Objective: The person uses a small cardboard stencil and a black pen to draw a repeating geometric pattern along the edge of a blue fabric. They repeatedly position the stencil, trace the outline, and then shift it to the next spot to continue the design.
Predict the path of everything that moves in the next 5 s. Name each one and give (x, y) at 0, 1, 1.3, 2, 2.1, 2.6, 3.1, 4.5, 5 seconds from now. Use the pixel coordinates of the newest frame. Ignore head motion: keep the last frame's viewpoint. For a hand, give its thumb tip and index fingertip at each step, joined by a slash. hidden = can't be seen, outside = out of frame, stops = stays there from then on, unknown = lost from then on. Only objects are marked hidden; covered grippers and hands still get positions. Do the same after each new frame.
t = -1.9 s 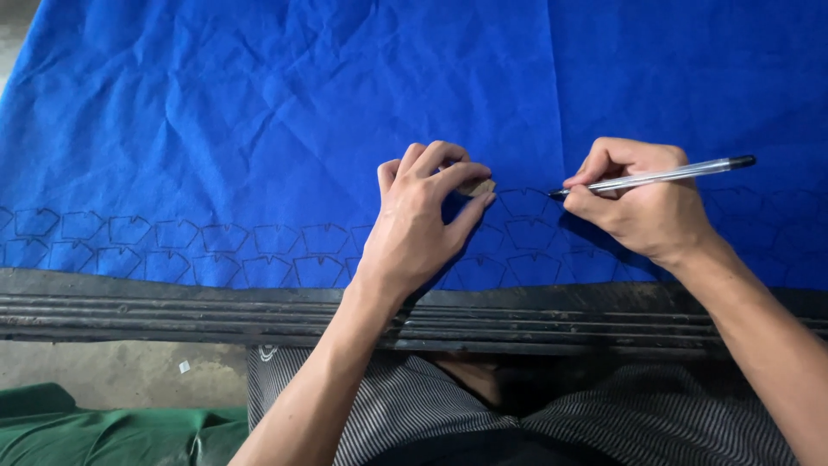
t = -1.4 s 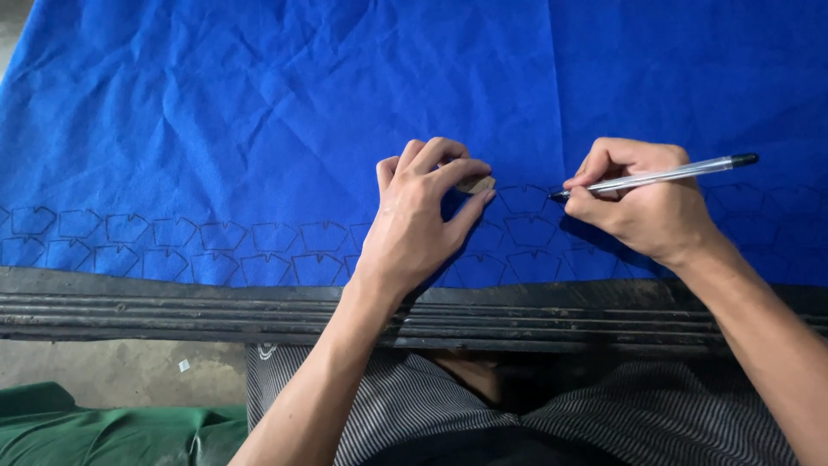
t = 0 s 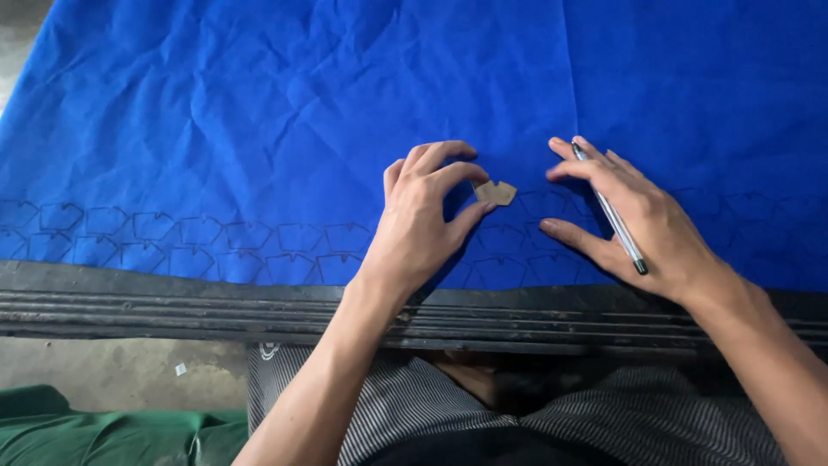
clear ballpoint pen with black ends: (609, 210) (589, 218) (587, 212) (587, 222) (588, 224) (610, 200) (580, 221) (571, 221) (572, 222)
right hand: (546, 235)/(548, 181) (520, 229)/(542, 205) (521, 228)/(541, 204) (520, 231)/(543, 208) (519, 233)/(544, 212) (557, 167)/(549, 163) (510, 218)/(522, 187) (505, 221)/(512, 194) (511, 214)/(513, 197)

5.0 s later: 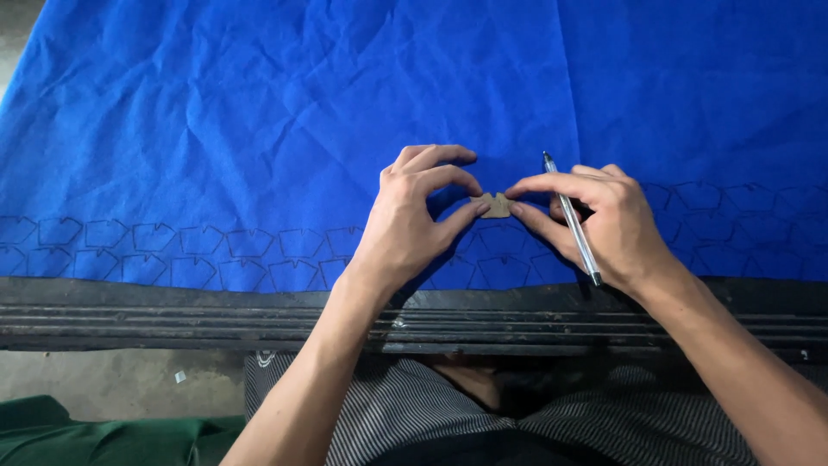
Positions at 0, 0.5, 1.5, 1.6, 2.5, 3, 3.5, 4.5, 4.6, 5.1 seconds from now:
clear ballpoint pen with black ends: (572, 219) (599, 205) (571, 223) (572, 223) (572, 222) (577, 217) (631, 207) (575, 240) (571, 240) (567, 247)
left hand: (489, 201)/(481, 198) (489, 203)/(481, 200) (491, 206)/(482, 199) (490, 205)/(481, 200) (503, 205)/(492, 203) (502, 204)/(489, 198) (507, 213)/(502, 190) (511, 210)/(501, 186) (506, 212)/(502, 187) (503, 213)/(501, 188)
right hand: (511, 213)/(512, 195) (549, 177)/(533, 172) (508, 215)/(512, 198) (508, 215)/(512, 198) (509, 216)/(517, 200) (511, 214)/(517, 198) (581, 161)/(559, 181) (502, 230)/(514, 232) stops

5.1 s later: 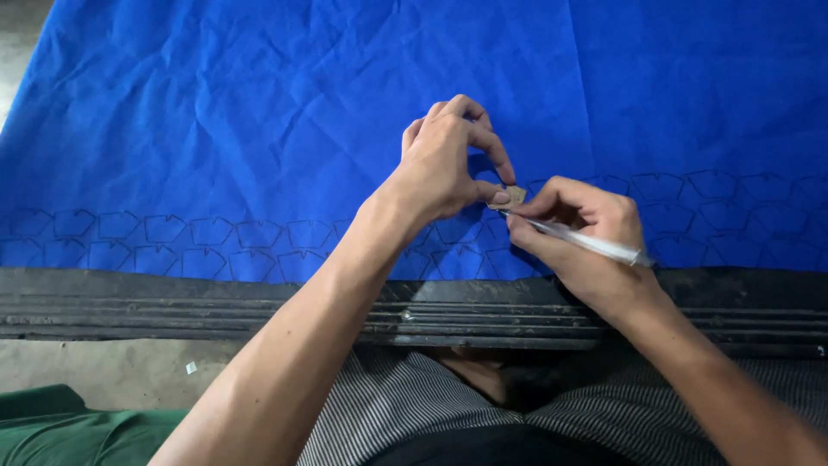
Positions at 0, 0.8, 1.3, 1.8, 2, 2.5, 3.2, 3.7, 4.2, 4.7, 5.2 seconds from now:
clear ballpoint pen with black ends: (577, 237) (576, 223) (588, 202) (601, 197) (599, 205) (583, 211) (585, 208) (585, 211) (592, 213) (595, 210) (600, 211)
right hand: (509, 221)/(521, 224) (507, 217)/(517, 215) (515, 217)/(517, 209) (523, 208)/(541, 211) (521, 213)/(536, 213) (512, 217)/(517, 213) (514, 215)/(520, 217) (515, 212)/(529, 217) (517, 211)/(540, 221) (517, 211)/(543, 220) (525, 207)/(552, 222)

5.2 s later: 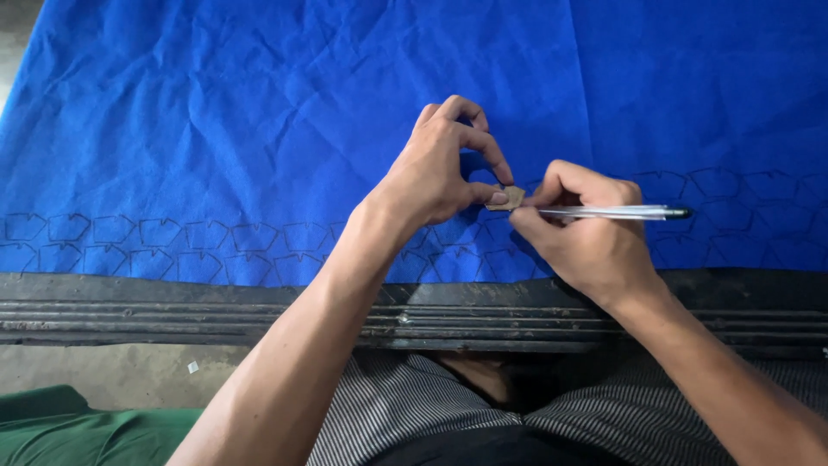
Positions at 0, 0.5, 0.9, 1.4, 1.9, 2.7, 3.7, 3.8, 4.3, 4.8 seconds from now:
clear ballpoint pen with black ends: (599, 212) (600, 216) (591, 215) (611, 209) (604, 211) (625, 189) (623, 181) (616, 188) stops
right hand: (523, 208)/(550, 224) (521, 210)/(547, 224) (515, 214)/(536, 223) (535, 217)/(550, 219) (530, 218)/(539, 217) (542, 210)/(544, 198) (544, 199)/(546, 194) (531, 211)/(542, 199) (527, 209)/(543, 198) (537, 201)/(548, 194)

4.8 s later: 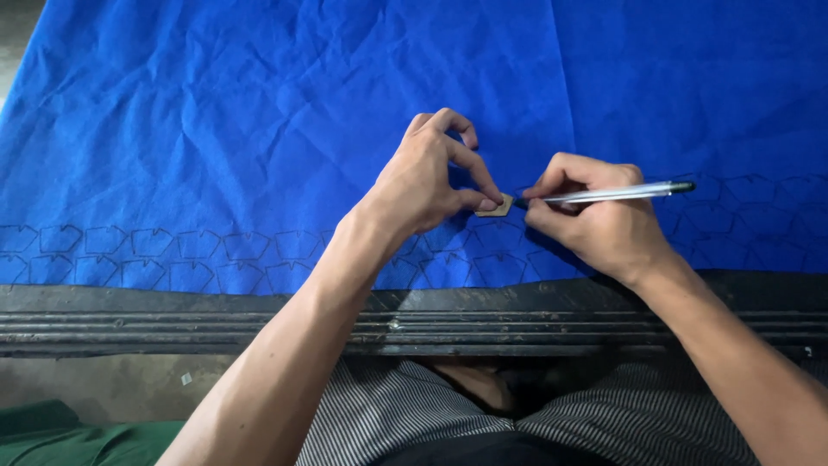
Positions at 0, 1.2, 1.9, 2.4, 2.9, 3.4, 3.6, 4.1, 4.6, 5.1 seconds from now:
clear ballpoint pen with black ends: (603, 194) (604, 198) (604, 199) (604, 189) (594, 184) (614, 161) (606, 145) (584, 155) stops
left hand: (496, 208)/(498, 194) (493, 205)/(499, 196) (493, 206)/(498, 196) (492, 207)/(497, 197) (493, 213)/(495, 227) (510, 230)/(511, 205) (510, 227)/(508, 210) (506, 225)/(508, 214) stops
right hand: (524, 207)/(534, 201) (519, 211)/(538, 207) (523, 209)/(536, 204) (529, 167)/(526, 159) (509, 192)/(522, 161) (544, 152)/(526, 144) (528, 159)/(528, 155) (498, 158)/(531, 187) stops

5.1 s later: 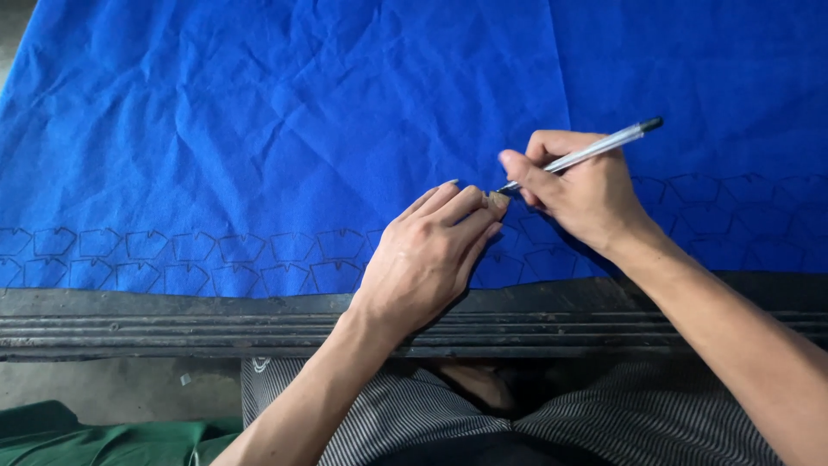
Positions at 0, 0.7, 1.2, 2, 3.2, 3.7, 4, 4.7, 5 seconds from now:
clear ballpoint pen with black ends: (580, 157) (581, 155) (585, 153) (583, 156) (580, 156) (584, 154) (582, 152) (581, 144) (600, 148)
right hand: (500, 155)/(528, 193) (496, 159)/(522, 191) (511, 150)/(531, 190) (509, 156)/(539, 194) (503, 156)/(532, 194) (509, 155)/(543, 192) (511, 150)/(536, 189) (517, 150)/(559, 186) (517, 136)/(541, 184)

